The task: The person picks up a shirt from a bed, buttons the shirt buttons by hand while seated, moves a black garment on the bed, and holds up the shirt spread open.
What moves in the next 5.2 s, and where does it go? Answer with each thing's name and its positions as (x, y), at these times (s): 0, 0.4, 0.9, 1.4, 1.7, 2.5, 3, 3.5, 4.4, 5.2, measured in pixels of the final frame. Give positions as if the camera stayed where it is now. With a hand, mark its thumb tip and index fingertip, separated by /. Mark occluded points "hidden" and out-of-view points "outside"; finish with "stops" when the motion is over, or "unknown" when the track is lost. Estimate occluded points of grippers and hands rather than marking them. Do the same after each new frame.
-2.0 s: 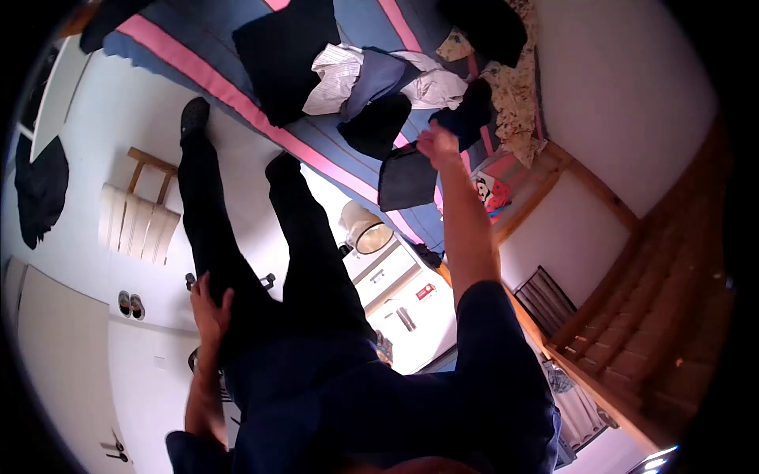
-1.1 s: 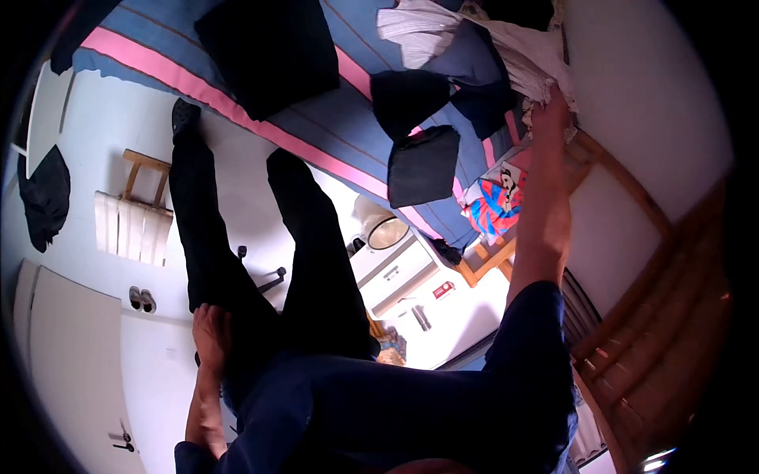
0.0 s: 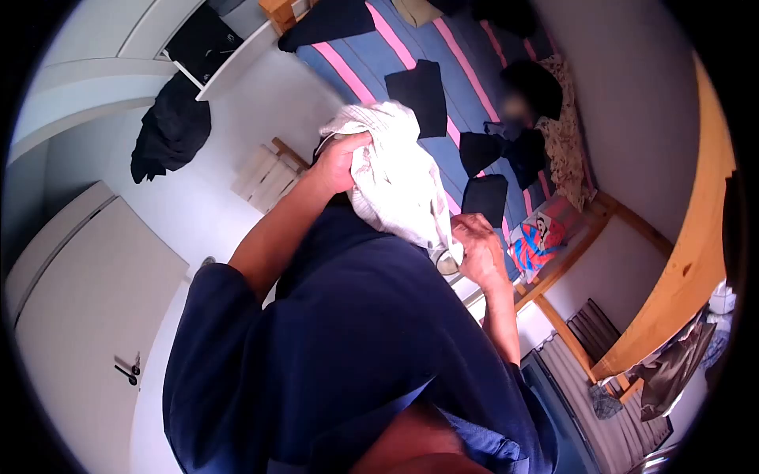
white checked button-up shirt: (395, 172) (408, 148) (470, 186) (451, 156) (413, 56) outside (505, 21) (575, 46) (589, 63) (659, 85)
left hand: (368, 130)/(389, 122) (390, 181)/(403, 172) (420, 178)/(439, 154) (403, 69)/(439, 40) outside outside outside outside (383, 27)/(382, 13) (478, 83)/(516, 41)
right hand: (463, 247)/(451, 229) (474, 237)/(473, 225) (567, 239)/(562, 222) (545, 235)/(541, 224) (502, 182)/(522, 168) (641, 88)/(634, 84) (653, 104)/(641, 101) unknown

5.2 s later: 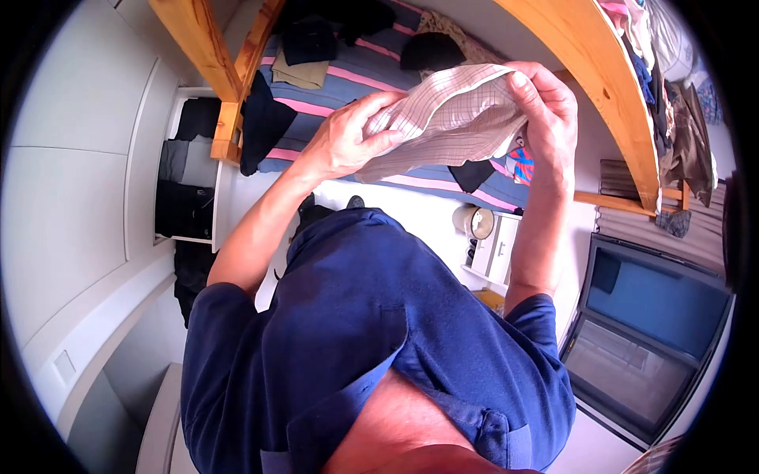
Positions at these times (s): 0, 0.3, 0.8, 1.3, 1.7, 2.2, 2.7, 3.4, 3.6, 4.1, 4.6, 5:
white checked button-up shirt: (448, 121) (437, 137) (388, 192) (391, 184) (355, 214) (335, 227) (326, 210) (331, 218) (332, 222) stops
left hand: (400, 139)/(399, 98) (395, 155)/(388, 152) (358, 185)/(358, 188) (354, 170)/(365, 169) (318, 254)/(313, 258) (306, 255)/(304, 245) (299, 226)/(302, 221) (297, 234)/(303, 224) (297, 234)/(304, 225) (297, 249)/(300, 242) (309, 244)/(310, 235) (306, 239)/(306, 234)
right hand: (514, 77)/(500, 72) (498, 107)/(486, 101) (432, 191)/(425, 193) (429, 224)/(422, 205) (408, 258)/(399, 250) (379, 264)/(380, 267) (363, 245)/(358, 246) (353, 247)/(355, 248) (360, 242)/(358, 239) (369, 200)/(368, 193) (398, 204)/(403, 203) (408, 196)/(411, 199)

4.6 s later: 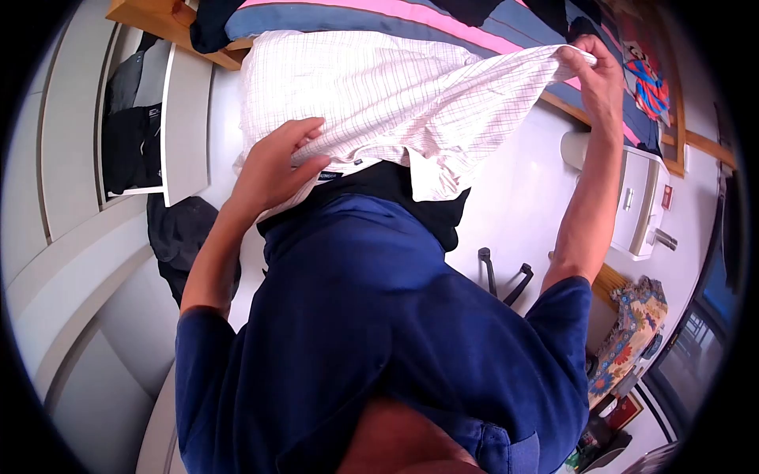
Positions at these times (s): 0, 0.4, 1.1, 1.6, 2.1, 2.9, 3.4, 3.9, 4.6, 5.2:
white checked button-up shirt: (385, 104) (388, 101) (360, 102) (357, 104) (344, 93) hidden hidden (672, 183) (357, 98) hidden
left hand: (322, 159)/(322, 134) (314, 148)/(313, 133) (300, 194)/(297, 175) (287, 204)/(292, 184) (241, 125)/(230, 119) unknown
right hand: (561, 49)/(567, 53) (573, 42)/(574, 56) (442, 171)/(434, 140) (439, 191)/(428, 164) (445, 119)/(449, 110) unknown

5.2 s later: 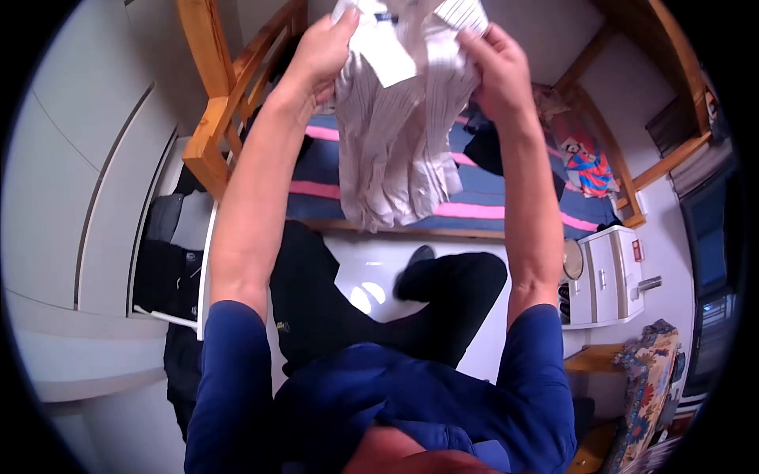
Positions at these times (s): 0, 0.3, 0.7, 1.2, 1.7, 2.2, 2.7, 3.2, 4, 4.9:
white checked button-up shirt: (397, 113) (390, 146) (389, 162) (387, 165) (383, 171) stops
left hand: (353, 12)/(370, 18) (357, 92)/(381, 96) (363, 123)/(380, 127) (365, 124)/(380, 128) (384, 147)/(385, 131) (383, 157)/(380, 157) (382, 150)/(383, 155) (384, 143)/(385, 145) (384, 143)/(391, 144) (378, 140)/(384, 143)
right hand: (466, 32)/(457, 29) (430, 113)/(420, 103) (421, 137)/(414, 136) (403, 140)/(404, 132) (392, 146)/(390, 137) (396, 156)/(391, 150) (400, 142)/(395, 144) (395, 142)/(392, 143) (395, 140)/(388, 141) (390, 146)/(388, 147)

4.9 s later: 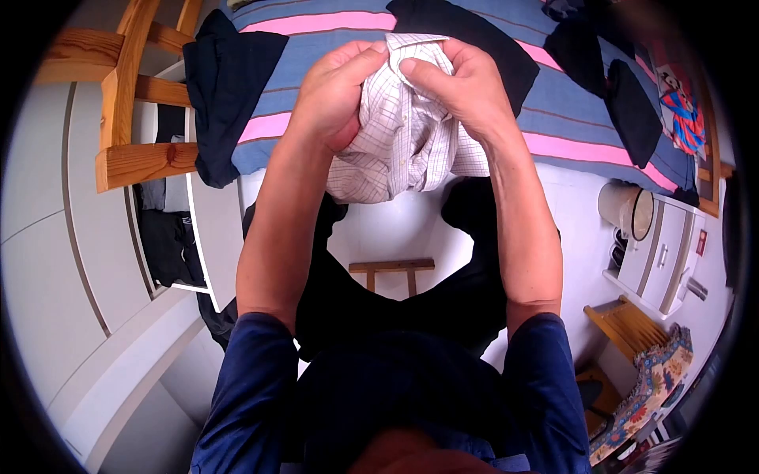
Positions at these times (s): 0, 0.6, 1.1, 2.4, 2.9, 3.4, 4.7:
left hand: (380, 48)/(396, 50) (389, 67)/(376, 46) (392, 66)/(380, 44) (385, 67)/(373, 41) (390, 69)/(382, 54) (385, 67)/(380, 57) (374, 49)/(372, 35)

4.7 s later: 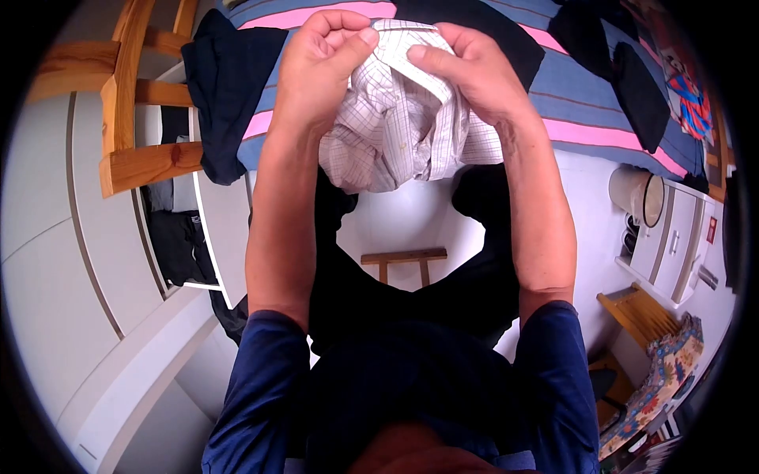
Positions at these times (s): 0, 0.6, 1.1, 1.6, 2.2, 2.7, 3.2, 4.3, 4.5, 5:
white checked button-up shirt: (398, 116) (388, 108) (352, 98) (361, 103) (399, 109) (394, 100) (388, 104) (393, 105) (393, 104) (400, 108)
left hand: (373, 37)/(370, 23) (373, 48)/(382, 38) (283, 15)/(310, 1) (296, 15)/(312, 13) (388, 49)/(403, 53) (374, 37)/(389, 45) (372, 40)/(385, 49) (381, 41)/(392, 51) (381, 40)/(393, 50) (393, 49)/(404, 63)
right hand: (411, 54)/(406, 51) (424, 32)/(431, 25) (352, 109)/(370, 69) (377, 78)/(372, 71) (405, 56)/(405, 58) (410, 41)/(424, 38) (402, 67)/(405, 47) (419, 50)/(413, 46) (421, 48)/(415, 43) (425, 46)/(424, 48)

